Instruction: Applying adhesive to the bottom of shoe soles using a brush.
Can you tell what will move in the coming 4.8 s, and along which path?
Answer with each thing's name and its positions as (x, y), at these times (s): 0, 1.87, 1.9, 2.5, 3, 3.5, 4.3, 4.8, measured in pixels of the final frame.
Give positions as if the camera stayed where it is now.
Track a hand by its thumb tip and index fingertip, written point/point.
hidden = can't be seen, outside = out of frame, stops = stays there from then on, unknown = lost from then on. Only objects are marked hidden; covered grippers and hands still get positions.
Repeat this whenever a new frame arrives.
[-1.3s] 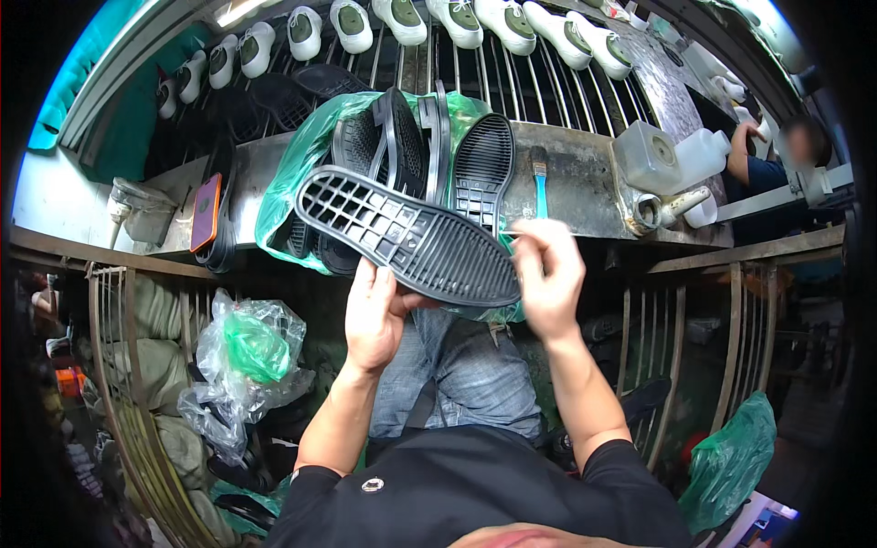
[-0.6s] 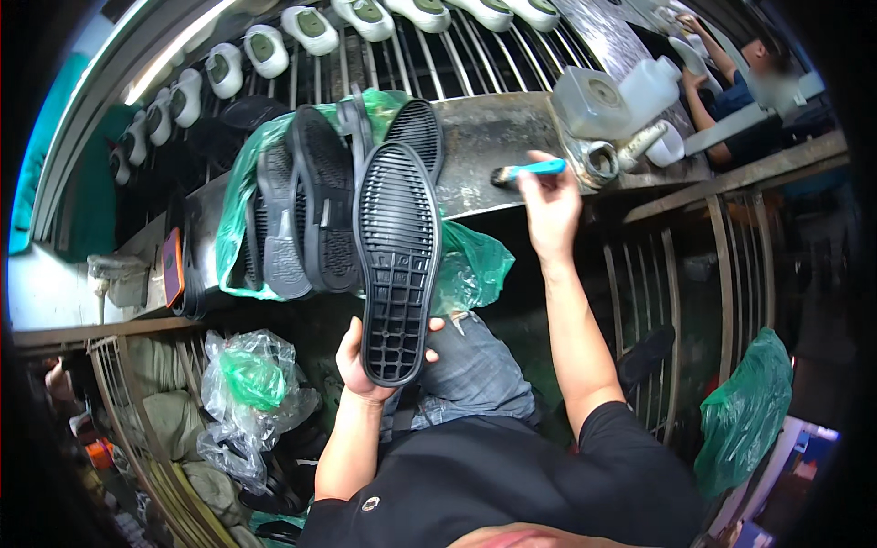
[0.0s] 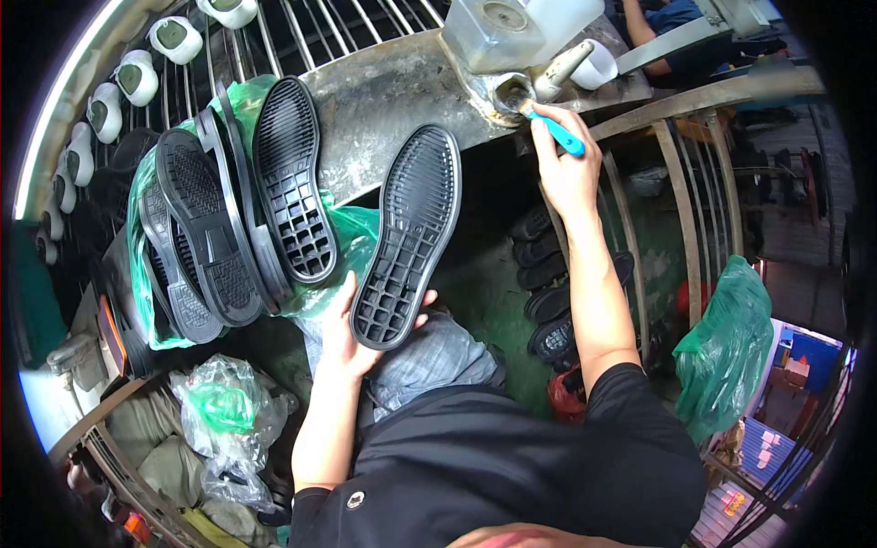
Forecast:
blue-handled brush: (551, 127) (400, 339) (401, 344) (487, 158) (477, 127) (437, 263) (432, 227) (435, 212)
black rubber sole: (407, 236) (396, 217) (398, 218) (403, 220) (401, 227) (399, 225) (198, 143) (187, 89)
left hand: (350, 272)/(404, 261) (316, 287)/(357, 265) (316, 288)/(358, 268) (320, 282)/(355, 247) (312, 280)/(354, 247) (315, 273)/(362, 238) (166, 184)/(183, 129) (184, 84)/(192, 76)
right hand: (540, 120)/(540, 110) (380, 345)/(381, 316) (376, 355)/(376, 327) (471, 155)/(477, 165) (463, 119)/(465, 114) (412, 257)/(420, 239) (450, 217)/(433, 207) (447, 207)/(437, 203)

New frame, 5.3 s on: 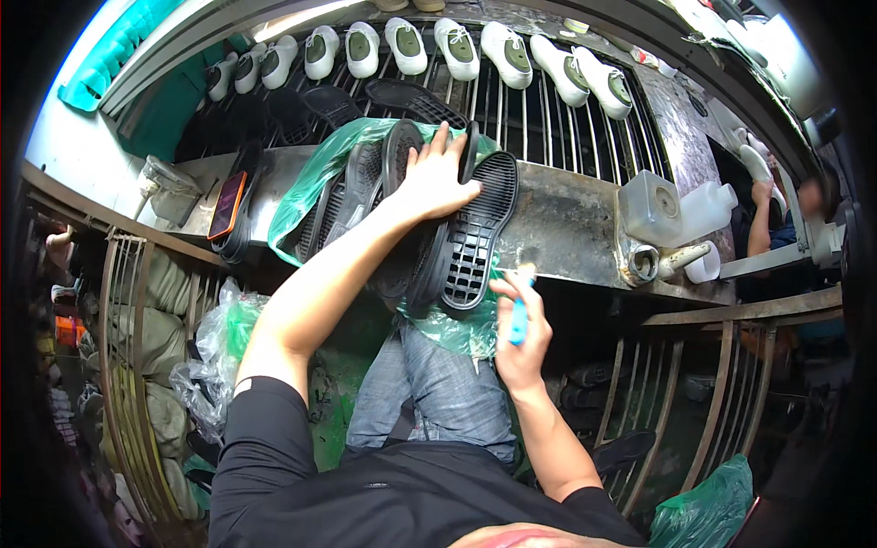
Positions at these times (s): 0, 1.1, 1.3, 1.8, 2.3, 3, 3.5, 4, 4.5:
blue-handled brush: (521, 304) (494, 291) (496, 290) (496, 292) (493, 291) (491, 291) (492, 290) (509, 291) (508, 292)
black rubber sole: (447, 226) (447, 226) (447, 226) (447, 226) (447, 226) (447, 226) (447, 226) (447, 226) (436, 198)
left hand: (474, 186)/(455, 132) (253, 248)/(236, 232) (237, 237)/(200, 226) (248, 217)/(219, 199) (252, 215)/(228, 195) (245, 218)/(216, 199) (448, 282)/(442, 229) (448, 255)/(439, 212) (416, 234)/(420, 187)
right hand: (499, 304)/(510, 275) (470, 306)/(485, 273) (470, 306)/(484, 273) (471, 306)/(485, 272) (471, 305)/(483, 271) (467, 304)/(480, 271) (462, 306)/(484, 270) (467, 306)/(497, 274) (474, 302)/(494, 278)

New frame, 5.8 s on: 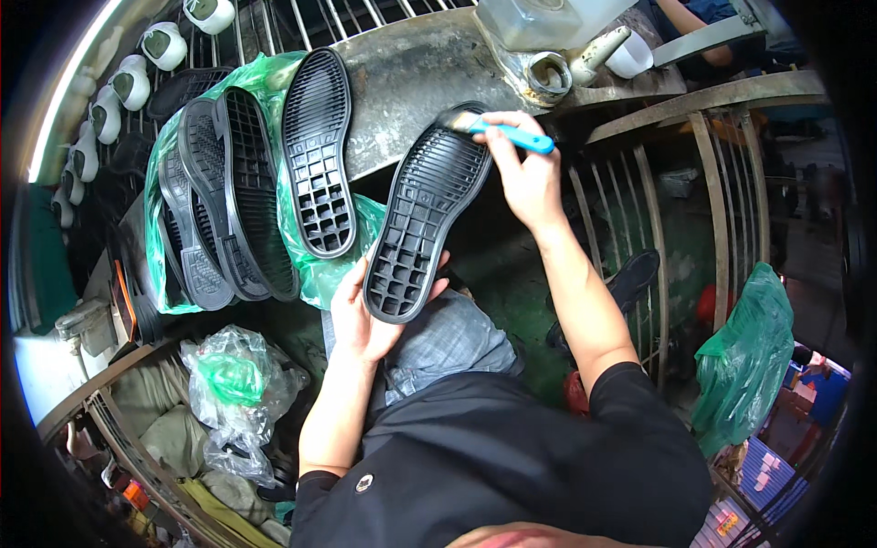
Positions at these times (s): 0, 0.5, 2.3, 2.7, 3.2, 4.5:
blue-handled brush: (499, 130) (585, 106) (532, 111) (477, 145) (455, 270) (411, 88)
black rubber sole: (425, 212) (431, 200) (426, 202) (418, 203) (415, 209) (253, 52)
left hand: (365, 256)/(407, 230) (353, 246)/(387, 212) (334, 254)/(377, 217) (335, 248)/(387, 218) (335, 248)/(384, 220) (244, 86)/(237, 64)
right hand: (492, 130)/(485, 123) (576, 99)/(581, 95) (525, 103)/(526, 106) (467, 140)/(464, 135) (427, 280)/(437, 271) (397, 95)/(400, 74)

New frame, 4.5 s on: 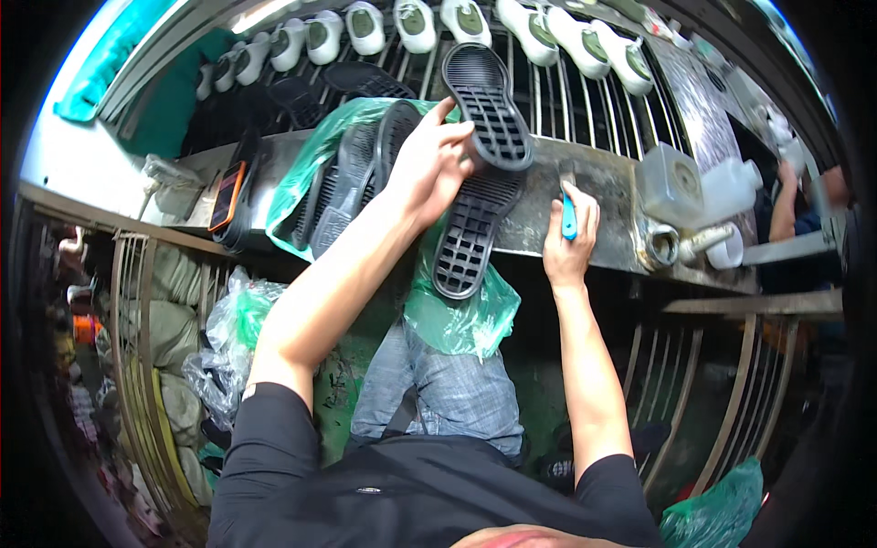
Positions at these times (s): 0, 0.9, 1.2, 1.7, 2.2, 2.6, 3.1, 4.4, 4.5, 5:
blue-handled brush: (569, 205) (567, 201) (563, 199) (579, 199) (594, 191) (575, 204) (606, 287) (552, 230) stops
black rubber sole: (367, 81) (367, 81) (367, 81) (367, 81) (367, 81) (367, 81) (367, 81) (351, 82) (350, 80) (331, 86)
black rubber sole: (486, 107) (467, 77) (464, 74) hidden hidden hidden (446, 88) stops
black rubber sole: (397, 137) (397, 137) (397, 137) (397, 137) (414, 149) (409, 151) (498, 266) (546, 181) stops
left hand: (466, 127)/(459, 101) (477, 80)/(457, 80) (499, 83)/(499, 83) (510, 153)/(486, 105) (457, 200)/(436, 176) (359, 162)/(367, 128) (459, 293)/(498, 262) (411, 97)/(394, 85) (408, 94)/(387, 84) (494, 138)/(476, 89)
right hand: (556, 205)/(567, 189) (555, 201)/(567, 186) (552, 194)/(560, 181) (572, 191)/(580, 177) (580, 180)/(584, 168) (565, 195)/(574, 182) (604, 291)/(611, 271) (525, 251)/(545, 213) stops

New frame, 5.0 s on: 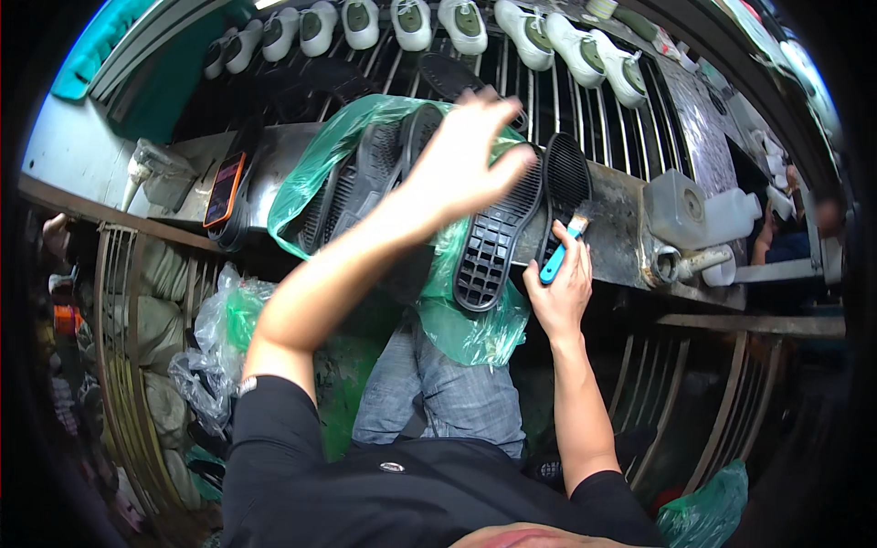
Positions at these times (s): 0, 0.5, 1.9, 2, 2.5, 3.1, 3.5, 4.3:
blue-handled brush: (565, 247) (609, 307) (626, 281) (623, 322) (652, 302) (520, 389) (618, 305) (642, 273)
black rubber sole: (563, 199) (553, 261) (550, 319) (563, 324) (549, 306) stops
left hand: (521, 155)/(505, 101) (519, 287)/(528, 260) (481, 327)/(516, 322) (494, 346)/(518, 323) (455, 304)/(498, 304) (458, 310)/(497, 301) unknown
right hand: (536, 266)/(560, 231) (602, 298)/(603, 281) (619, 278)/(619, 272) (620, 306)/(621, 307) (647, 292)/(643, 283) (507, 386)/(510, 373) (613, 292)/(606, 298) (642, 266)/(637, 265)

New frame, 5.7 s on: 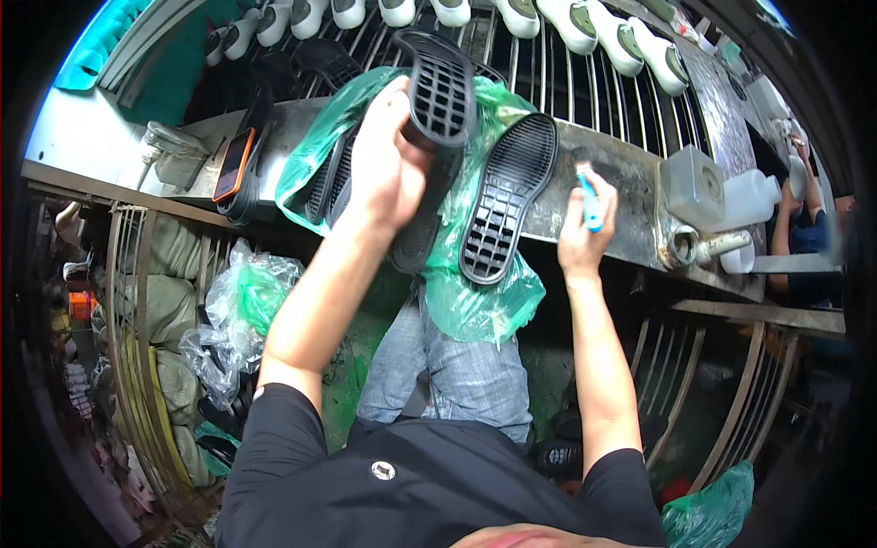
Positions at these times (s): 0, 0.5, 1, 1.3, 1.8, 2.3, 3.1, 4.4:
blue-handled brush: (588, 196) (572, 198) (569, 194) (566, 191) (566, 192) (566, 191) (568, 192) (695, 292)
black rubber sole: (438, 89) (388, 43) (390, 44) (377, 51) (377, 51) (377, 51) (377, 51) hidden
black rubber sole: (425, 219) (425, 219) (425, 219) (425, 219) (425, 219) (436, 177) (489, 202) (489, 202)
black rubber sole: (396, 178) (396, 178) (396, 178) (396, 178) (396, 178) (408, 179) (426, 181) (549, 288)
left hand: (397, 96)/(415, 78) (381, 44)/(391, 40) (386, 48)/(371, 40) (387, 122)/(363, 87) (379, 133)/(352, 101) (436, 212)/(413, 153) (399, 185)/(395, 155) (469, 278)/(514, 275)
right hand: (578, 192)/(586, 177) (558, 192)/(573, 177) (554, 189)/(569, 173) (556, 185)/(568, 167) (552, 188)/(566, 169) (552, 186)/(567, 169) (552, 184)/(570, 168) (700, 289)/(694, 278)

